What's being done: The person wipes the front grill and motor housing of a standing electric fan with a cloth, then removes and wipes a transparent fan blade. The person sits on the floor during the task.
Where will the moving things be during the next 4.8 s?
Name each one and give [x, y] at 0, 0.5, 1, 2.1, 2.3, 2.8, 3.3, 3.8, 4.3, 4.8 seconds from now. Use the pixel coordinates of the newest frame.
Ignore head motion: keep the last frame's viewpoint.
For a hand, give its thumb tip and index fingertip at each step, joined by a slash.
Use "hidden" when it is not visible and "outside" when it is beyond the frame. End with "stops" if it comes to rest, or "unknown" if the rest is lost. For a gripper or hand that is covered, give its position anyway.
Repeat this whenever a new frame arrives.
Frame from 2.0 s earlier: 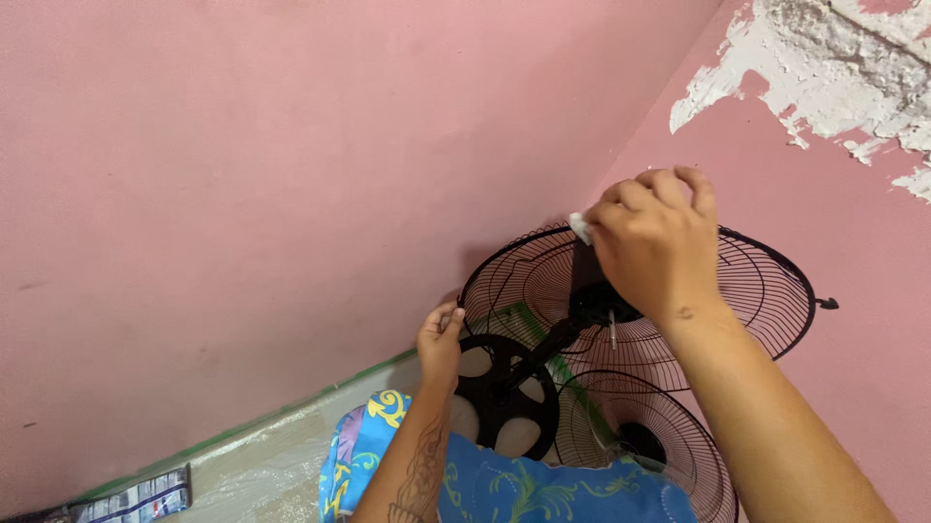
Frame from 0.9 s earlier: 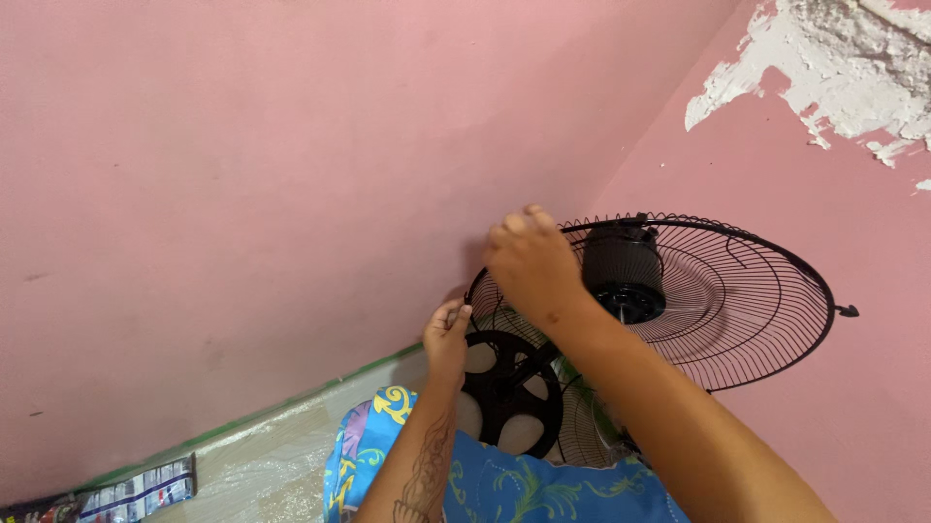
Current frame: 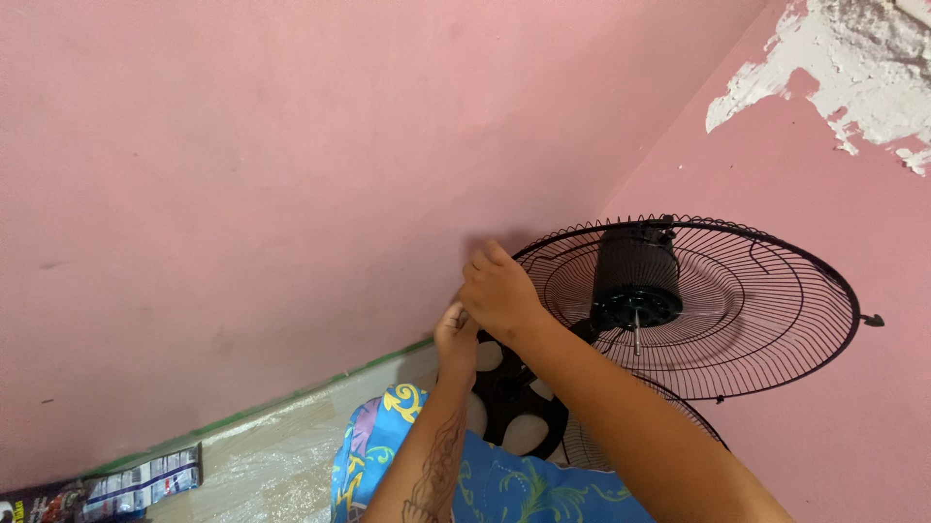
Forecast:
small white cloth: hidden [517, 249] [602, 229] [507, 254] [511, 252] [522, 247] [534, 241] [638, 232] [677, 236] [701, 239]
left hand: [478, 312]/[480, 297] [477, 306]/[478, 301] [475, 306]/[475, 298] [479, 306]/[478, 300] [479, 306]/[479, 301] [477, 313]/[481, 304] [475, 310]/[474, 304] [473, 309]/[471, 304] [591, 251]/[586, 227] [649, 236]/[641, 222]
right hand: [474, 298]/[482, 297] [518, 245]/[527, 235] [608, 223]/[619, 222] [513, 254]/[522, 253] [501, 267]/[507, 271] [475, 302]/[484, 302] [544, 246]/[546, 247] [652, 240]/[654, 237] [678, 238]/[696, 237] [701, 239]/[711, 234]

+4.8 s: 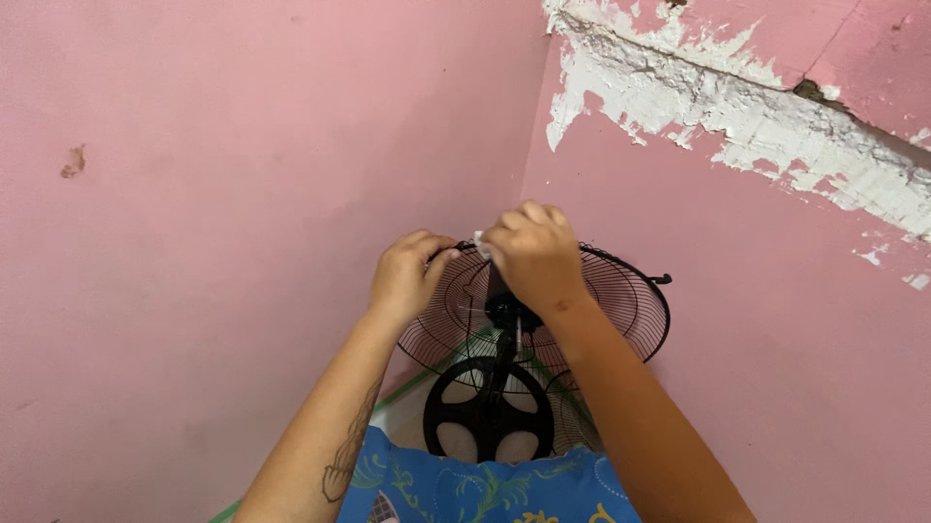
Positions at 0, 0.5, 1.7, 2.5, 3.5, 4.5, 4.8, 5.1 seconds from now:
small white cloth: [483, 244] [575, 256] [583, 263] [462, 250] [577, 254] [608, 271] [552, 251] [496, 246]
right hand: [483, 244]/[488, 239] [571, 255]/[581, 253] [586, 256]/[585, 252] [462, 249]/[466, 244] [582, 254]/[585, 251] [612, 261]/[610, 258] [553, 246]/[556, 244] [496, 245]/[498, 241]

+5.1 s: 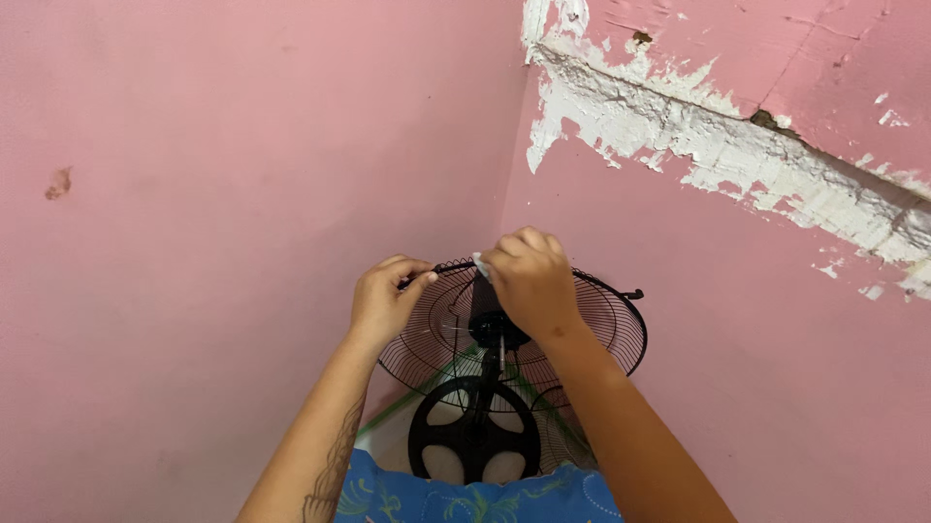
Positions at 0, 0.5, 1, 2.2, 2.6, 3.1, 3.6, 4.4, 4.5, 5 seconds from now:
small white cloth: [482, 264] [442, 270] [479, 264] [584, 282] [500, 264] [444, 272] [467, 265] [585, 285] [594, 291] [596, 293]
right hand: [482, 263]/[484, 259] [446, 268]/[445, 264] [480, 262]/[486, 258] [582, 275]/[582, 273] [500, 263]/[504, 257] [448, 270]/[447, 265] [465, 268]/[470, 260] [588, 283]/[588, 280] [600, 289]/[601, 286] [597, 286]/[595, 286]

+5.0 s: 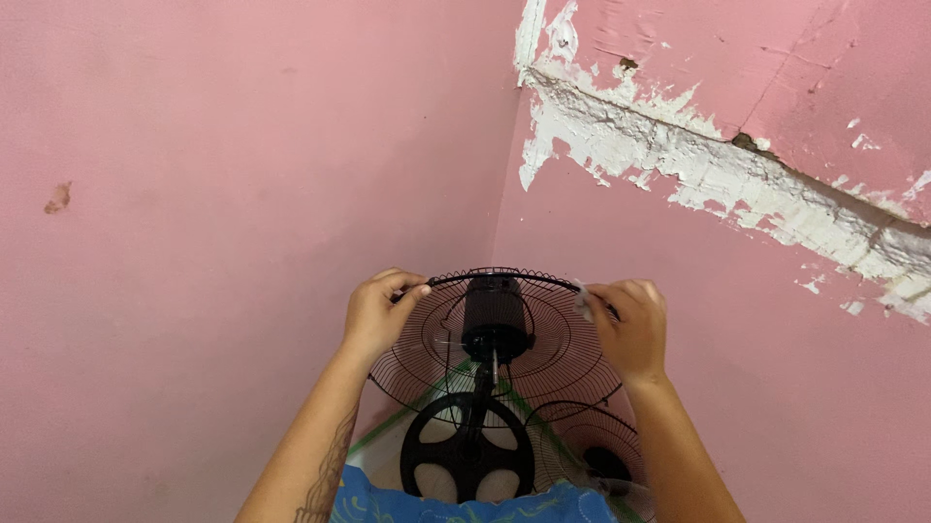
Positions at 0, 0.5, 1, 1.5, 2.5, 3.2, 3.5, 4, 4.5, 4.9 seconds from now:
small white cloth: [583, 301] [503, 277] [449, 276] [438, 282] [575, 286] [524, 348] [503, 340] [514, 350] [516, 349] [518, 358]
left hand: [428, 288]/[425, 284] [426, 287]/[423, 282] [427, 290]/[424, 284] [428, 291]/[425, 285] [438, 288]/[432, 280] [387, 394]/[358, 401] [387, 402]/[388, 397] [388, 395]/[393, 388] stops
right hand: [585, 294]/[583, 294] [507, 276]/[506, 271] [448, 280]/[449, 274] [439, 286]/[440, 279] [580, 287]/[582, 284] [530, 350]/[532, 340] [509, 352]/[505, 338] [519, 353]/[522, 345] [516, 353]/[520, 347] [519, 360]/[523, 356]

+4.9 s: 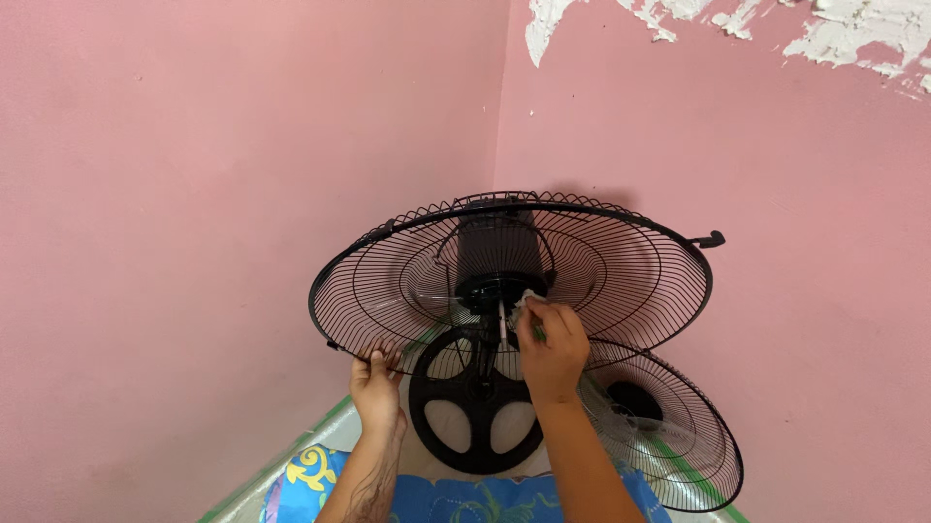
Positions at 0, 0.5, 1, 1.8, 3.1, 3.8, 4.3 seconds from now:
small white cloth: [525, 305] [528, 291] [523, 310] [495, 315] [467, 304] [472, 308] [508, 317]
right hand: [526, 307]/[530, 303] [527, 301]/[528, 292] [523, 311]/[531, 313] [495, 319]/[508, 313] [471, 307]/[467, 306] [477, 311]/[472, 308] [514, 318]/[514, 312]

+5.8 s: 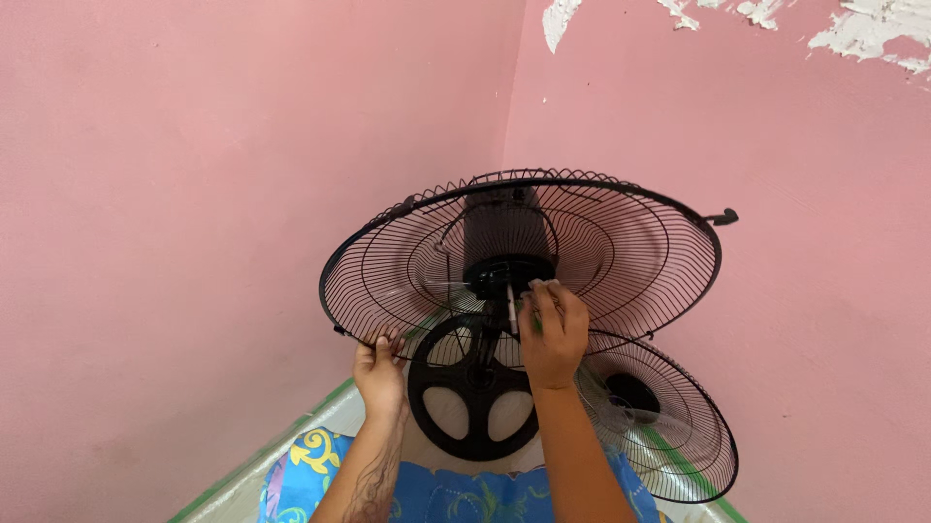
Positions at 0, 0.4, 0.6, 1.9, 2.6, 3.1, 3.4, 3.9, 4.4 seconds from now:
small white cloth: [537, 288] [526, 300] [527, 303] [503, 304] [524, 316] [511, 294] [514, 299] [501, 302] [500, 305]
right hand: [530, 296]/[538, 285] [534, 297]/[539, 288] [533, 302]/[537, 293] [499, 305]/[512, 301] [530, 304]/[528, 298] [505, 301]/[516, 308] [510, 290]/[508, 304] [515, 291]/[513, 286] [512, 300]/[514, 298]

